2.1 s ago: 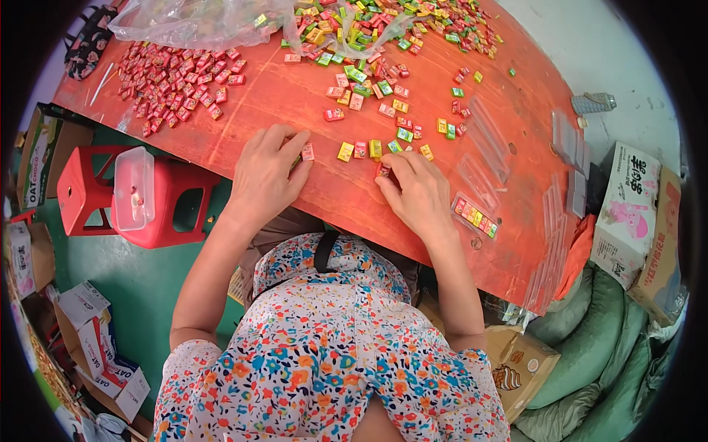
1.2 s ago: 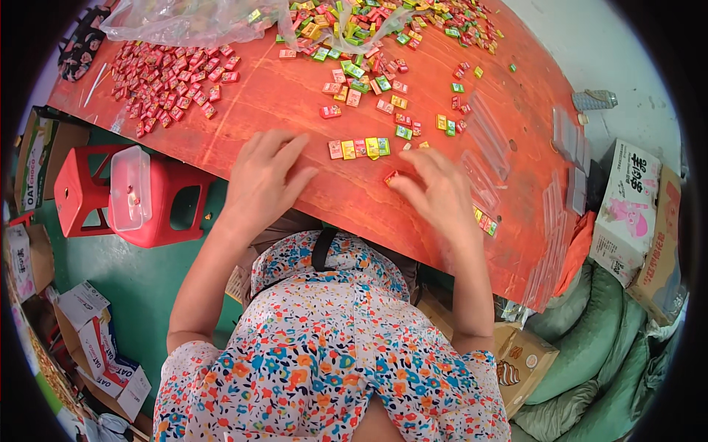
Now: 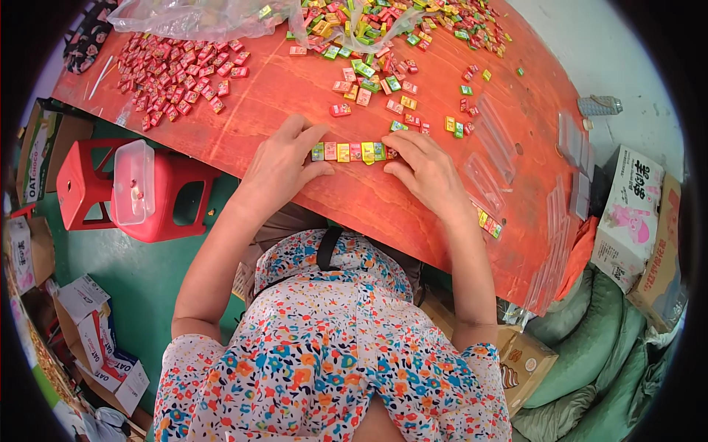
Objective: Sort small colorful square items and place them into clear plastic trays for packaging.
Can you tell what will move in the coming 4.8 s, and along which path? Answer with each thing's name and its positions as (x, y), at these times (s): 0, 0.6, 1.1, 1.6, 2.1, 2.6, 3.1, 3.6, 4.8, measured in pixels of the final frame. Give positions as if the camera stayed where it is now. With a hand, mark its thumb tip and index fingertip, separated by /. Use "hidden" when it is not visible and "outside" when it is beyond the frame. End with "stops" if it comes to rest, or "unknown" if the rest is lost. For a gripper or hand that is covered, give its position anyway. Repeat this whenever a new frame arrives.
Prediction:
row of colorful wrapped candies: (355, 151) (442, 169) (499, 187) (496, 177) (503, 188) (520, 200) (509, 203) (506, 216) (506, 216)
clear plastic tray filled with candies: (487, 223) (487, 223) (487, 223) (487, 223) (487, 223) (502, 224) (491, 234) stops
clear plastic tray: (483, 186) (483, 186) (483, 186) (478, 174) (487, 183) (501, 193) (496, 202) (502, 217) (502, 217)
left hand: (328, 164)/(323, 134) (410, 169)/(412, 152) (466, 180)/(474, 165) (446, 201)/(470, 156) (458, 173)/(460, 167) (458, 193)/(468, 173) (454, 233)/(465, 180) (466, 173)/(478, 127) (362, 180)/(365, 124)
right hand: (389, 167)/(388, 140) (435, 182)/(447, 164) (482, 200)/(493, 186) (455, 202)/(479, 175) (461, 209)/(482, 181) (472, 209)/(490, 184) (470, 220)/(487, 193) (481, 129)/(493, 111) (431, 119)/(433, 96)

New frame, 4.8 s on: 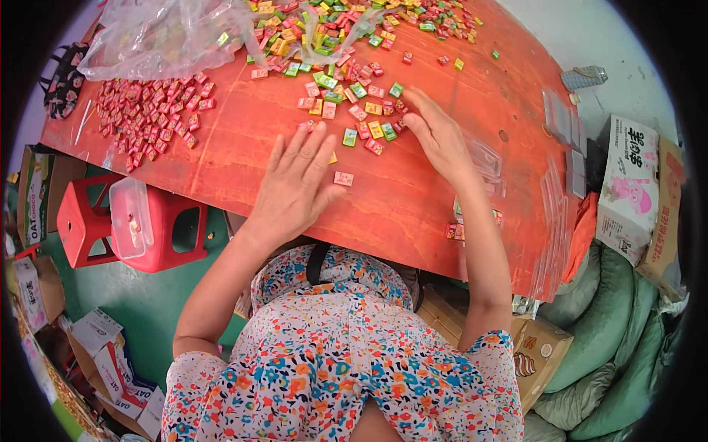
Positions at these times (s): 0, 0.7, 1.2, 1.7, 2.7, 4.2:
left hand: (340, 193)/(334, 137) (347, 147)/(351, 129) (354, 167)/(353, 147) (327, 158)/(330, 142) (374, 173)/(379, 145) (318, 168)/(319, 151)
right hand: (402, 120)/(402, 96) (400, 149)/(393, 131) (383, 171)/(382, 154) (388, 135)/(385, 120) (409, 167)/(408, 146) (344, 202)/(345, 187)

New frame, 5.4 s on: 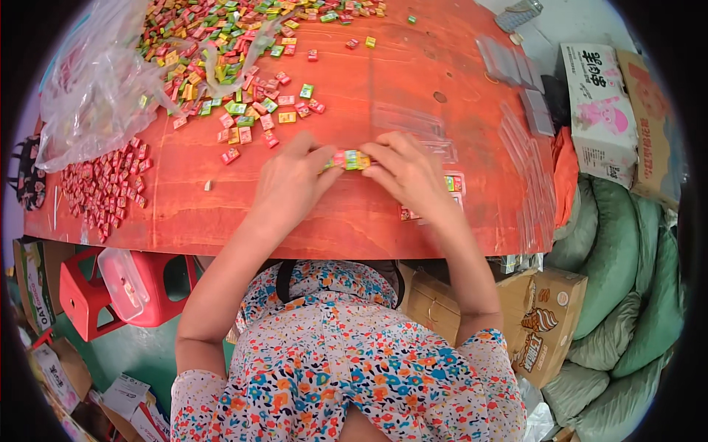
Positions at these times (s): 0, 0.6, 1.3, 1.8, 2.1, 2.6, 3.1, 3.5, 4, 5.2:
row of colorful wrapped candies: (348, 160) (417, 150) (417, 151) (411, 152) (413, 151) (428, 151) (426, 162) stops
clear plastic tray: (429, 150) (429, 150) (419, 151) (414, 152) (415, 151) (429, 152) (426, 162) stops
left hand: (334, 169)/(330, 149) (400, 163)/(399, 138) (411, 201)/(408, 136) (388, 159)/(397, 136) (388, 159)/(397, 139) (403, 179)/(411, 142) (407, 196)/(408, 153) (274, 144)/(253, 105) (221, 199)/(213, 172) (258, 189)/(241, 164)
right hand: (366, 170)/(366, 149) (436, 159)/(437, 137) (422, 177)/(425, 138) (419, 178)/(422, 142) (418, 177)/(422, 141) (445, 173)/(447, 148) (442, 178)/(447, 160) (315, 131)/(312, 96) (312, 153)/(305, 115) (292, 168)/(287, 152)

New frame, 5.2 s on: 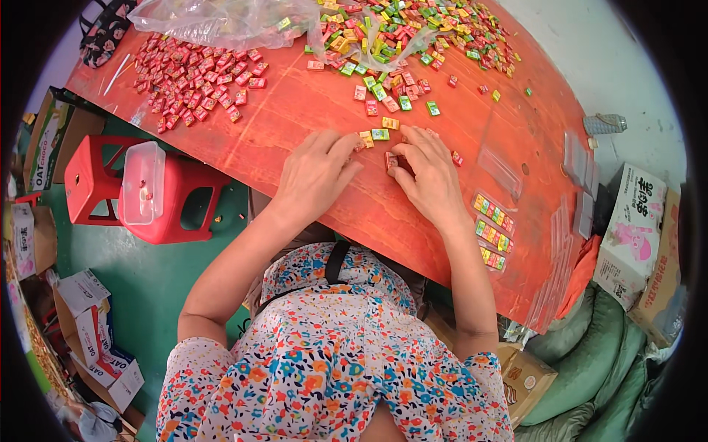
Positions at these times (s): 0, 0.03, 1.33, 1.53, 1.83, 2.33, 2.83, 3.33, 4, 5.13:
row of colorful wrapped candies: hidden hidden hidden hidden hidden (374, 168) (369, 169) (374, 169) (374, 169) (421, 177)
left hand: (357, 167)/(355, 136) (359, 169)/(360, 137) (392, 179)/(393, 157) (387, 179)/(387, 163) (375, 178)/(377, 160) (366, 136)/(366, 120) (337, 176)/(343, 154) (364, 183)/(362, 145) (350, 176)/(345, 134) (395, 181)/(395, 160)
right hand: (394, 165)/(397, 149) (394, 166)/(397, 149) (401, 131)/(403, 124) (419, 134)/(417, 124) (397, 169)/(398, 159) (415, 171)/(411, 153) (405, 178)/(408, 159) (440, 162)/(442, 150) (439, 168)/(441, 157) (421, 185)/(426, 166)

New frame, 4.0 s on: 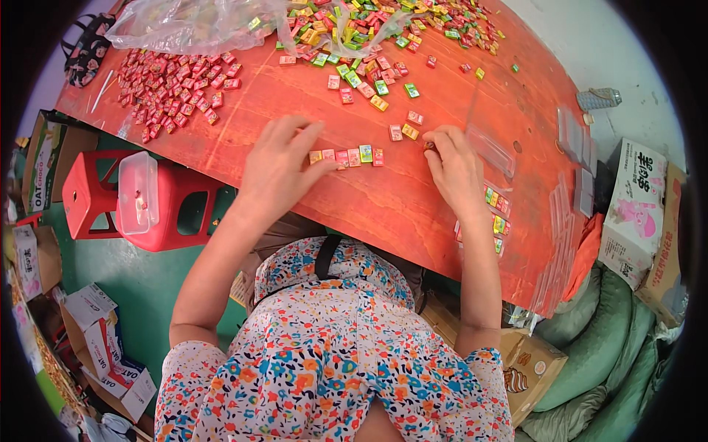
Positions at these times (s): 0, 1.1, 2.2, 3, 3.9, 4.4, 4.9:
row of colorful wrapped candies: (348, 158) (401, 162) (489, 147) (488, 151) (498, 160) (495, 161) (487, 192)
clear plastic tray: (492, 151) (492, 151) (485, 148) (482, 150) (492, 160) (490, 161) (482, 191)
left hand: (331, 167)/(321, 125) (378, 169)/(377, 147) (463, 180)/(472, 127) (462, 146)/(470, 134) (470, 161)/(473, 152) (466, 137)/(462, 123) (460, 167)/(450, 156)
right hand: (425, 152)/(426, 140) (407, 170)/(410, 150) (481, 167)/(492, 142) (476, 173)/(487, 143) (497, 174)/(503, 155) (508, 168)/(515, 163) (500, 197)/(506, 189)

